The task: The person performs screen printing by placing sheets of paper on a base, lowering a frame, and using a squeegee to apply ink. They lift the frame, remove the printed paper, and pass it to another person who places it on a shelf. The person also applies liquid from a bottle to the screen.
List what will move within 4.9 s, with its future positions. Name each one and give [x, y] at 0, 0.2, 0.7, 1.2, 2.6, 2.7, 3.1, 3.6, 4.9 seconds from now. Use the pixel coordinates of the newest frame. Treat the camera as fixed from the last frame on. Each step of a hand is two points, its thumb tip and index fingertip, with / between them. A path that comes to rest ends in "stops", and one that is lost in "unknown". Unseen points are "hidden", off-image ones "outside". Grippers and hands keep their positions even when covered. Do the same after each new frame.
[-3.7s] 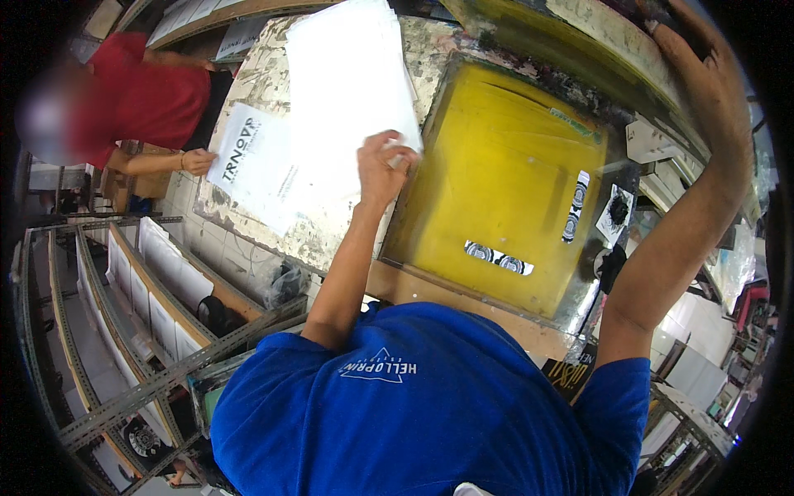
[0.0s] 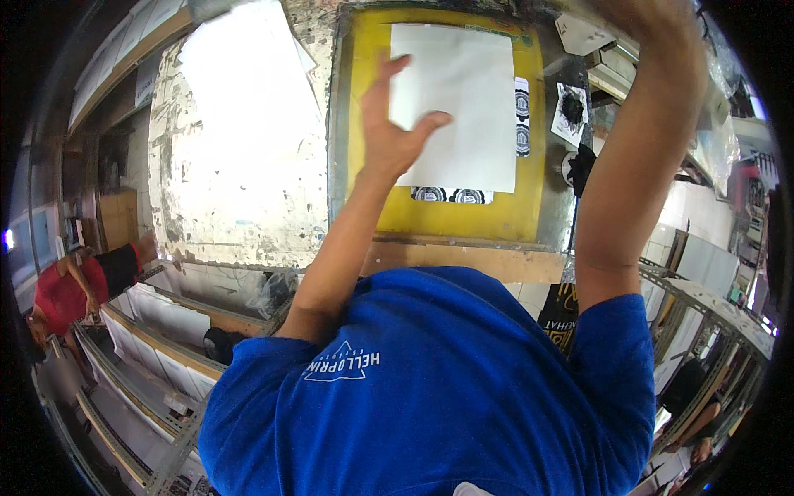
red screen printing frame: hidden [424, 74] [438, 104] [435, 97] [421, 59] [429, 20] outside outside outside
ink-stained red squeegee: hidden [412, 57] [449, 172] [448, 60] [439, 92] [439, 4] hidden hidden hidden
white paper sheet: [453, 108] [453, 108] [453, 108] [453, 108] [453, 108] [453, 108] [444, 109] [443, 103] [190, 220]
left hand: [440, 123]/[374, 60] [354, 145]/[268, 105] [377, 217]/[341, 180] [380, 224]/[344, 189] [338, 150]/[270, 123] [298, 102]/[241, 90] [374, 25]/[363, 15] [358, 32]/[355, 31] [302, 127]/[294, 124]
right hand: outside [472, 82]/[442, 21] [442, 182]/[418, 144] [445, 67]/[422, 32] [487, 112]/[436, 43] [496, 46]/outside unknown

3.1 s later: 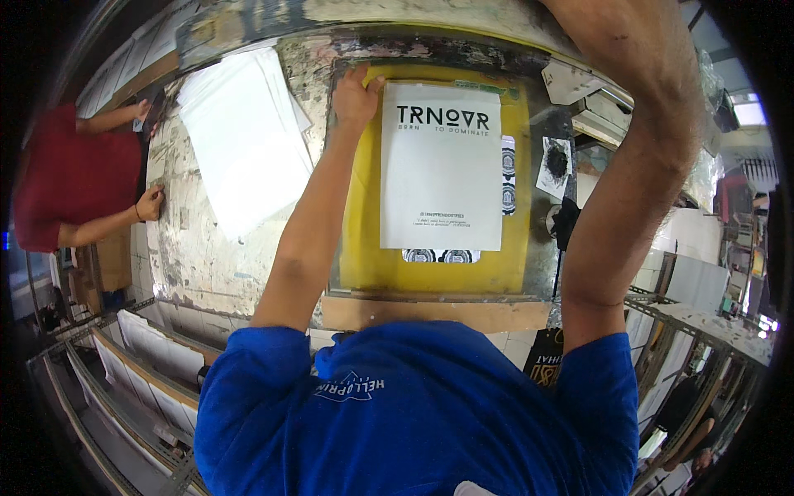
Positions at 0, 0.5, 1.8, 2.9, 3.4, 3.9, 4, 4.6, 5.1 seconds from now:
red screen printing frame: [422, 19] [413, 3] outside [565, 71] [493, 96] [425, 127] [413, 133] [435, 163] [433, 153]
ink-stained red squeegee: hidden hidden hidden hidden hidden hidden hidden [445, 234] [450, 118]
white paper sheet: [442, 165] [440, 160] [190, 256] hidden hidden hidden hidden hidden hidden
white paper sheet: hidden hidden [241, 149] [428, 155] [447, 169] [436, 214] [436, 214] hidden hidden
left hand: [381, 78]/[371, 66] [365, 84]/[362, 83] [304, 176]/[296, 172] [468, 219]/[483, 197] [482, 242]/[497, 219] [426, 207]/[375, 145] [369, 218]/[292, 152] [367, 271]/[342, 236] [373, 277]/[343, 244]

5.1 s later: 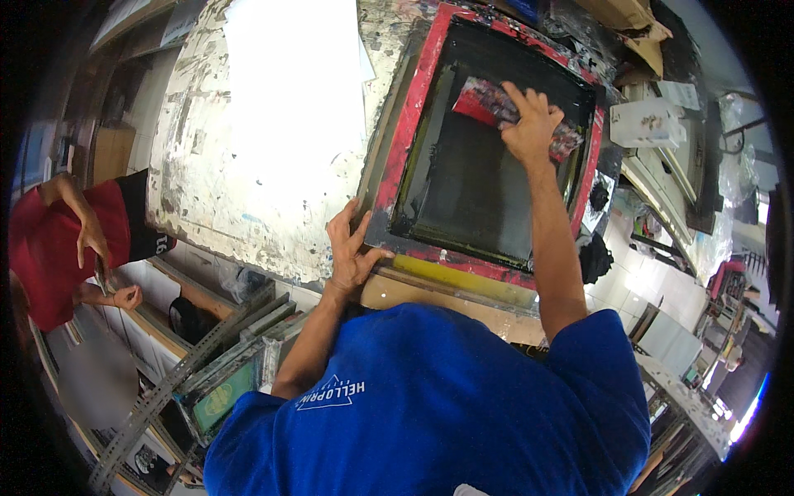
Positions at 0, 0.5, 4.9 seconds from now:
ink-stained red squeegee: [516, 118] [528, 51] hidden
left hand: [392, 253]/[371, 212] [391, 257]/[370, 213] [489, 212]/[504, 176]
right hand: [509, 124]/[505, 84] [518, 53]/[513, 24] unknown

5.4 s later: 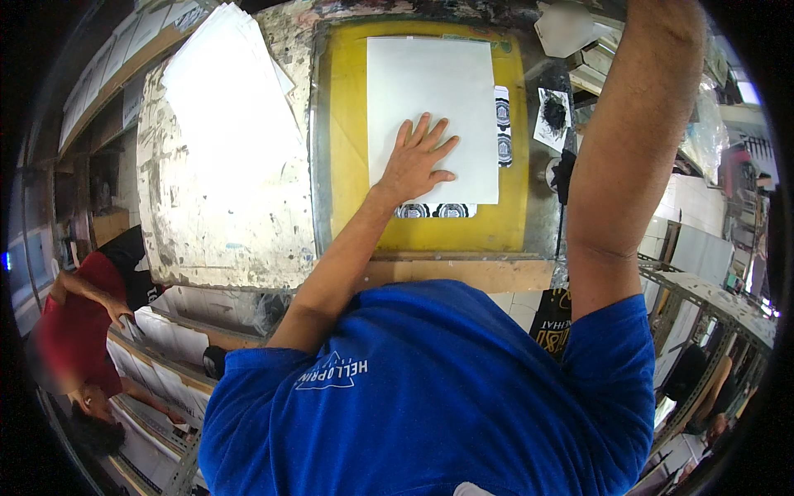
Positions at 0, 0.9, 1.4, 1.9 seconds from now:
ink-stained red squeegee: hidden [437, 177] [439, 147] [432, 30]
left hand: [453, 179]/[456, 140] [359, 232]/[313, 189] [363, 236]/[332, 205] [366, 239]/[332, 206]

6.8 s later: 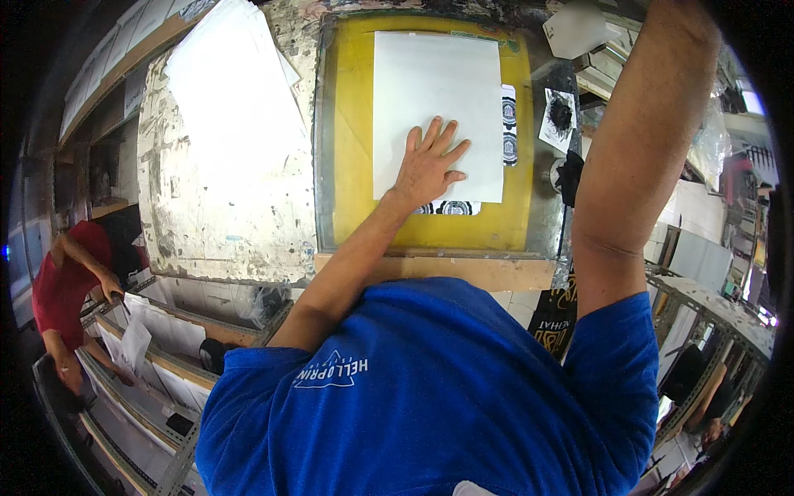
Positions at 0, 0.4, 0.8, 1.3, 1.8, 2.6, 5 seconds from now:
ink-stained red squeegee: hidden hidden [441, 173] [446, 142] [440, 26] [450, 67] hidden
white paper sheet: [438, 115] [427, 125] hidden hidden hidden hidden [201, 195]
left hand: [463, 177]/[468, 143] [406, 151]/[332, 85] [362, 228]/[320, 183] [365, 230]/[335, 196] [368, 235]/[334, 200] [365, 234]/[318, 197] [163, 211]/[154, 220]

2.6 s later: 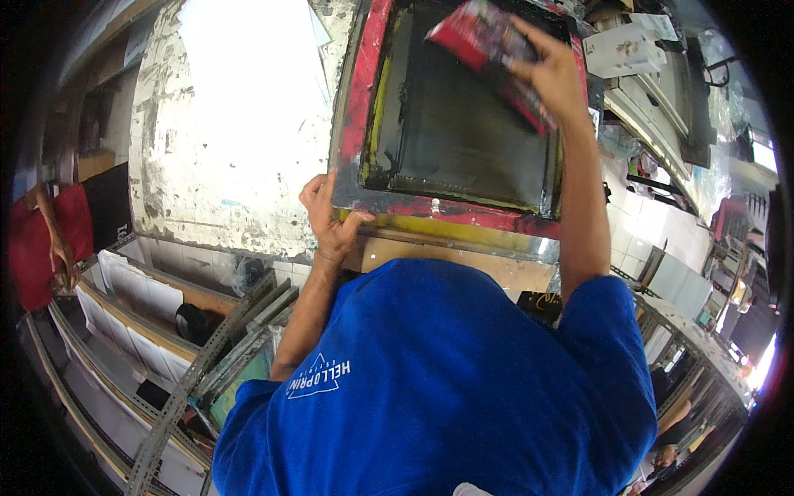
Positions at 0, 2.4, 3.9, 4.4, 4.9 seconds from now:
white paper sheet: hidden [203, 153] [120, 306] [120, 306] hidden
white paper sheet: hidden hidden [453, 91] [464, 105] [486, 118]
left hand: [377, 214]/[332, 169] [154, 167]/[143, 176] [483, 170]/[499, 144] [491, 191]/[508, 164] [476, 155]/[420, 58]

